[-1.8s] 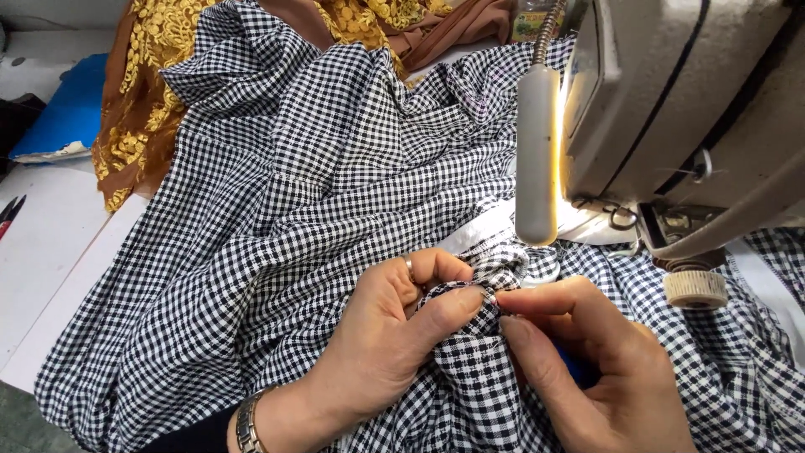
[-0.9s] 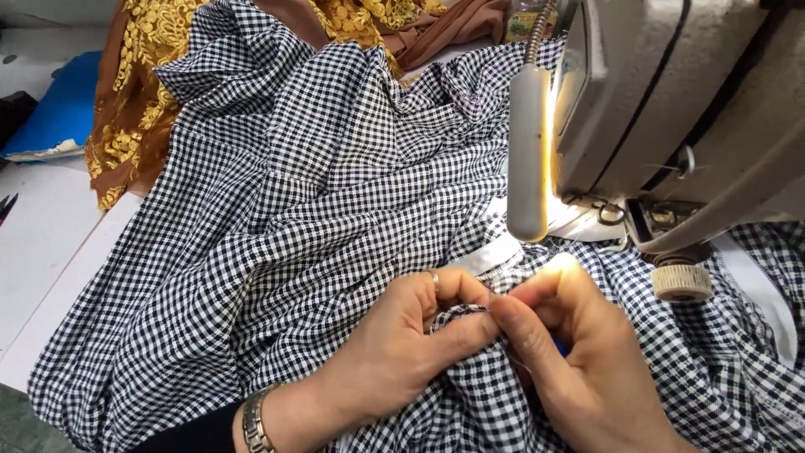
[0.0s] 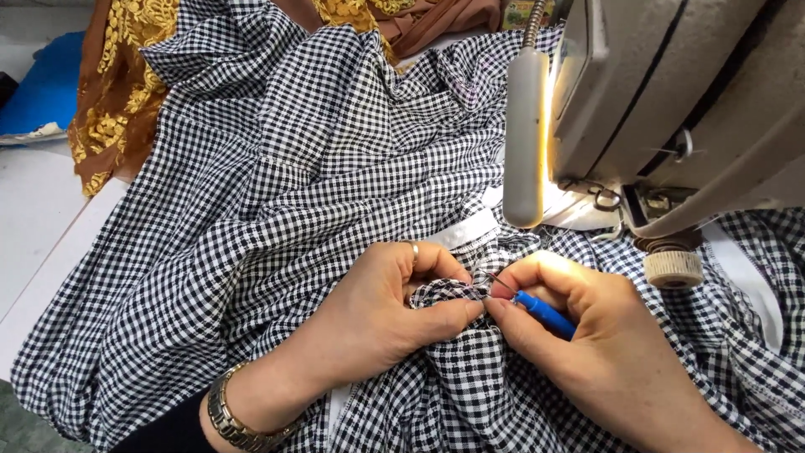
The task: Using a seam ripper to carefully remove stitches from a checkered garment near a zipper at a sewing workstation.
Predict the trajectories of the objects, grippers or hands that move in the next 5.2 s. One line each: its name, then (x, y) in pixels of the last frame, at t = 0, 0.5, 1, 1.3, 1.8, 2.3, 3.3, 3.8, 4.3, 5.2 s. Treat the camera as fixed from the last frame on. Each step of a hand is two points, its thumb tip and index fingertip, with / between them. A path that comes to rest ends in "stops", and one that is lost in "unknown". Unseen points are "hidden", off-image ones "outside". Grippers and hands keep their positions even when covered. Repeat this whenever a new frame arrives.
blue-handled seam ripper: (540, 311) (540, 309) (559, 326) (564, 342) (563, 346) (562, 345) (562, 341) (562, 340) (561, 339) (546, 315)
left hand: (480, 305)/(477, 298) (470, 318)/(476, 315) (470, 277)/(461, 307) (466, 272)/(456, 308) (468, 272)/(454, 309) (469, 274)/(455, 311) (464, 273)/(447, 311) (463, 269)/(442, 305) (463, 270)/(437, 307) (477, 281)/(465, 312)
right hand: (492, 308)/(495, 317) (502, 312)/(503, 316) (509, 306)/(498, 290) (509, 312)/(480, 308) (502, 314)/(478, 307) (502, 316)/(479, 306) (500, 312)/(480, 305) (501, 309)/(480, 302) (503, 311)/(486, 301) (498, 309)/(501, 306)

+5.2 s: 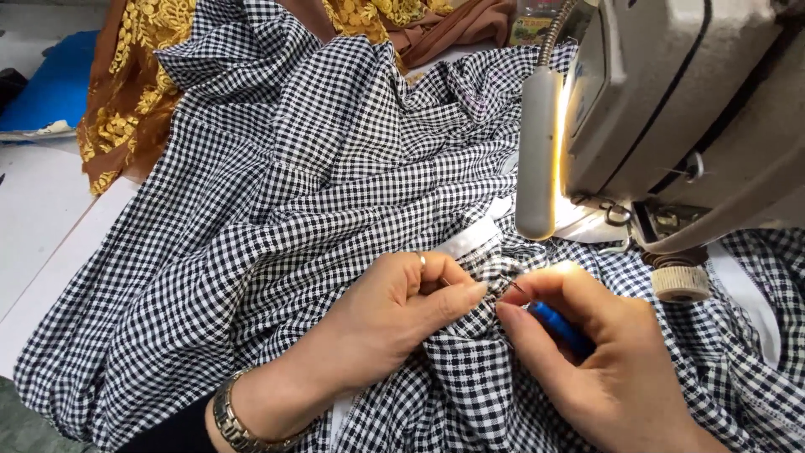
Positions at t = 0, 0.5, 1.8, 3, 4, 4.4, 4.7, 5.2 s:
blue-handled seam ripper: (553, 323) (542, 321) (546, 317) (557, 354) stops
left hand: (487, 289)/(474, 319) (486, 318)/(474, 309) (491, 309)/(482, 306) (474, 274)/(452, 313) (475, 272)/(448, 313) (474, 273)/(459, 312) stops
right hand: (506, 317)/(509, 314) (499, 325)/(500, 310) (505, 318)/(512, 326) (507, 322)/(486, 289) stops

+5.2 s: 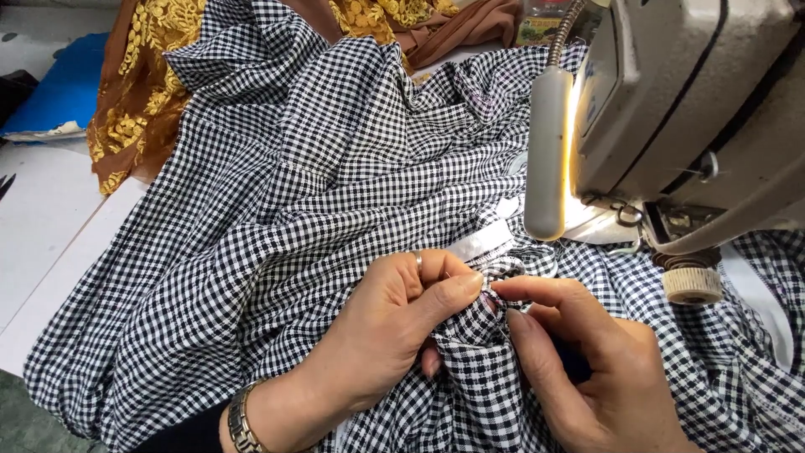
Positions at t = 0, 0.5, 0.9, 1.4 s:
blue-handled seam ripper: (570, 360) (561, 355) (567, 337) (564, 327)
left hand: (482, 278)/(467, 317) (496, 293)/(493, 324) (505, 301)/(489, 333) (502, 322)/(497, 313)
right hand: (518, 323)/(495, 294) (515, 320)/(515, 313) (516, 299)/(509, 297) (514, 328)/(521, 327)

